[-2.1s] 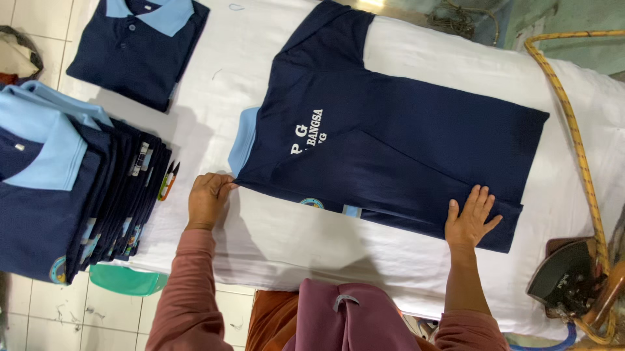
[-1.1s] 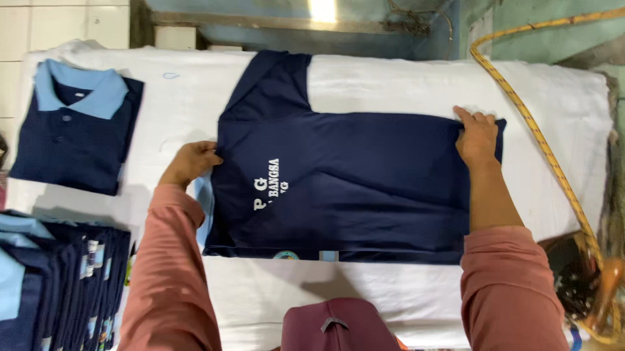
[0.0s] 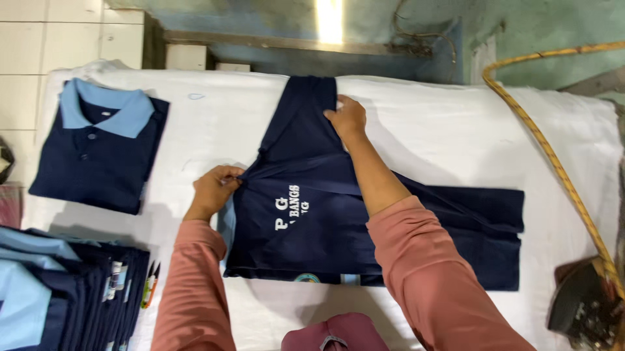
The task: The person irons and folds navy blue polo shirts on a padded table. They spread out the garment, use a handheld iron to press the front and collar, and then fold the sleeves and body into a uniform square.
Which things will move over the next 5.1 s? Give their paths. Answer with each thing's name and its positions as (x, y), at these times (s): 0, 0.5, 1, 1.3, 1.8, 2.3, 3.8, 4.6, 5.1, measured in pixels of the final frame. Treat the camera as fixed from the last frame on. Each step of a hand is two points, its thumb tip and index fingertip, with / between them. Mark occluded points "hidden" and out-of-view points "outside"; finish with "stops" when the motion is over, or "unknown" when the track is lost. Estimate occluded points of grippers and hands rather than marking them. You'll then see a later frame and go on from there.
navy polo shirt with light blue collar: (347, 219) (367, 229) (373, 234) (382, 233) (381, 226) (377, 237) (374, 242) (369, 240) (368, 246)
left hand: (241, 182)/(243, 173) (235, 178)/(241, 177) (242, 173)/(232, 177) (240, 173)/(229, 176) (285, 195)/(263, 173) (361, 241)/(354, 222) (263, 200)/(253, 185) (246, 210)/(259, 205) (248, 209)/(261, 205)
right hand: (326, 112)/(337, 97) (341, 267)/(352, 270) (329, 290)/(324, 284) (323, 218)/(324, 190) (324, 216)/(327, 186) (531, 249)/(530, 239) (491, 231)/(501, 215) (431, 309)/(433, 297) (426, 304)/(434, 314)

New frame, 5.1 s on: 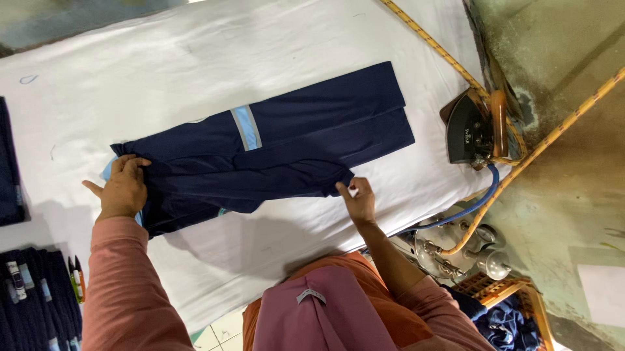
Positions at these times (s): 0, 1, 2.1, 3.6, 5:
navy polo shirt with light blue collar: (269, 156) (259, 155) (261, 153) (263, 142) (253, 150)
black steam iron with wooden handle: (476, 129) (476, 129) (476, 129) (476, 129) (327, 122)
left hand: (137, 169)/(151, 162) (136, 177)/(146, 164) (217, 151)/(191, 129) (276, 156)/(246, 132) (271, 158)/(243, 136)
right hand: (339, 184)/(349, 188) (337, 135)/(342, 128) (332, 109)/(334, 90) (323, 117)/(330, 91) (333, 115)/(335, 92)

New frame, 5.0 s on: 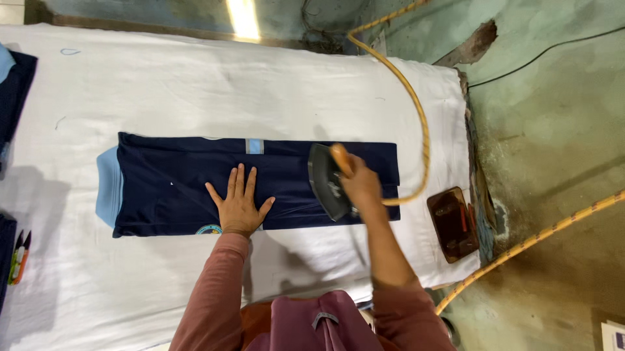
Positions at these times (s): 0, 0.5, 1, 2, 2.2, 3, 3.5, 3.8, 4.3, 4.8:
navy polo shirt with light blue collar: (259, 183) (259, 184) (267, 184) (264, 184) (262, 183) (230, 181) (226, 183) (234, 182) stops
black steam iron with wooden handle: (334, 180) (383, 179) (391, 216) (448, 212) stops
left hand: (273, 196)/(254, 168) (274, 197)/(256, 166) (281, 196)/(263, 167) (354, 210)/(348, 177) (353, 211)/(350, 179) (280, 168)/(288, 168) (285, 176)/(273, 164) (314, 183)/(303, 158) (309, 180)/(291, 157) (331, 224)/(329, 193)
right hand: (342, 176)/(349, 157) (396, 174)/(402, 163) (408, 219)/(408, 213) (474, 194)/(505, 189) (400, 176)/(402, 183) (293, 186)/(302, 162) (306, 170)/(314, 150) (306, 172)/(313, 150) (336, 222)/(348, 205) (334, 208)/(337, 210)

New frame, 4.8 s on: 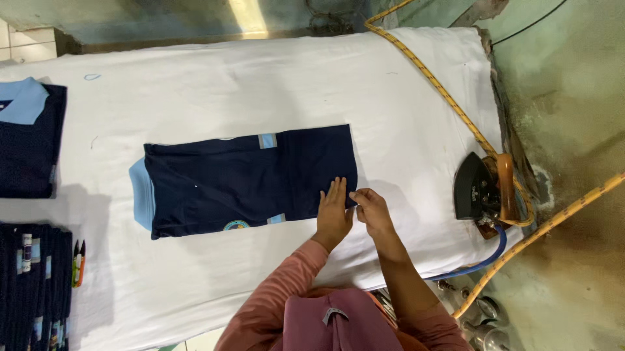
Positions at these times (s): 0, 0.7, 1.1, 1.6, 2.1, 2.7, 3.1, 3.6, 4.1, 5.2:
navy polo shirt with light blue collar: (249, 182) (191, 187) (184, 192) (199, 194) (231, 183) (370, 175) (325, 180) stops
left hand: (350, 209)/(344, 178) (146, 231)/(152, 217) (141, 231)/(139, 226) (164, 229)/(156, 230) (156, 203)/(143, 153) (335, 138)/(342, 140) (267, 137)/(277, 135) (289, 140)/(279, 144) (320, 177)/(308, 167) (281, 210)/(269, 208)
right hand: (352, 193)/(354, 195) (205, 141)/(196, 138) (178, 149)/(174, 140) (163, 166)/(161, 151) (283, 185)/(280, 160) (354, 218)/(351, 206) (290, 228)/(289, 210) (343, 174)/(354, 153) (340, 176)/(353, 154) (315, 192)/(310, 180)

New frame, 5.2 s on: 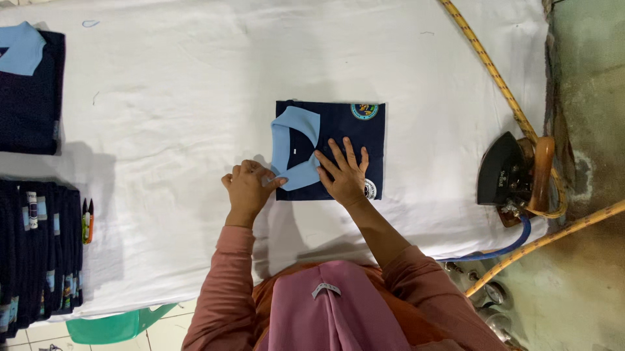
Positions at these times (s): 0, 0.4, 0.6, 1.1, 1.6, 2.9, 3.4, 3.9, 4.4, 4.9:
black steam iron with wooden handle: (511, 173) (511, 173) (511, 173) (511, 173) (511, 173) (349, 137) (300, 120) (358, 152) (343, 173) (317, 196)
left hand: (282, 182)/(269, 179) (291, 198)/(280, 199) (279, 202)/(274, 202) (282, 202)/(276, 201) (284, 201)/(269, 196) (283, 202)/(271, 180) (284, 199)/(272, 176) (285, 202)/(273, 179) (286, 202)/(273, 178) (261, 178)/(267, 156)
right hand: (319, 166)/(314, 152) (317, 167)/(312, 153) (316, 166)/(312, 152) (376, 203)/(377, 197) (387, 203)/(382, 202) (358, 135)/(360, 102) (306, 110)/(305, 99) (376, 154)/(371, 143) (356, 181)/(353, 172) (329, 214)/(320, 197)

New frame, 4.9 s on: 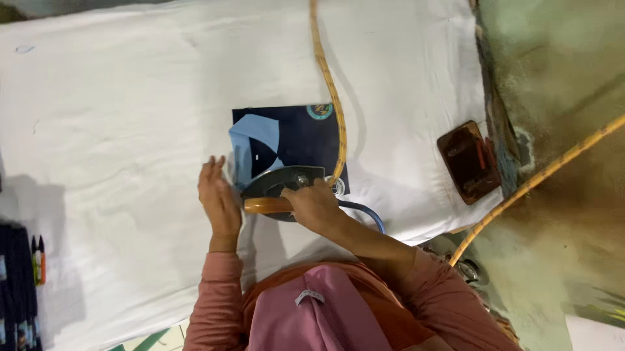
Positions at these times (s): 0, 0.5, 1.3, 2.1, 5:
navy polo shirt with light blue collar: (289, 156) (291, 150) (290, 155) (248, 218) hidden
black steam iron with wooden handle: (283, 195) (377, 188) (467, 165) hidden (525, 232)
left hand: (219, 180)/(223, 158) (263, 169)/(254, 146) (243, 178)/(231, 178) (198, 257)/(188, 232) unknown
right hand: (295, 210)/(285, 194) (393, 195)/(391, 181) (470, 158)/(519, 139) (282, 194)/(276, 178) outside

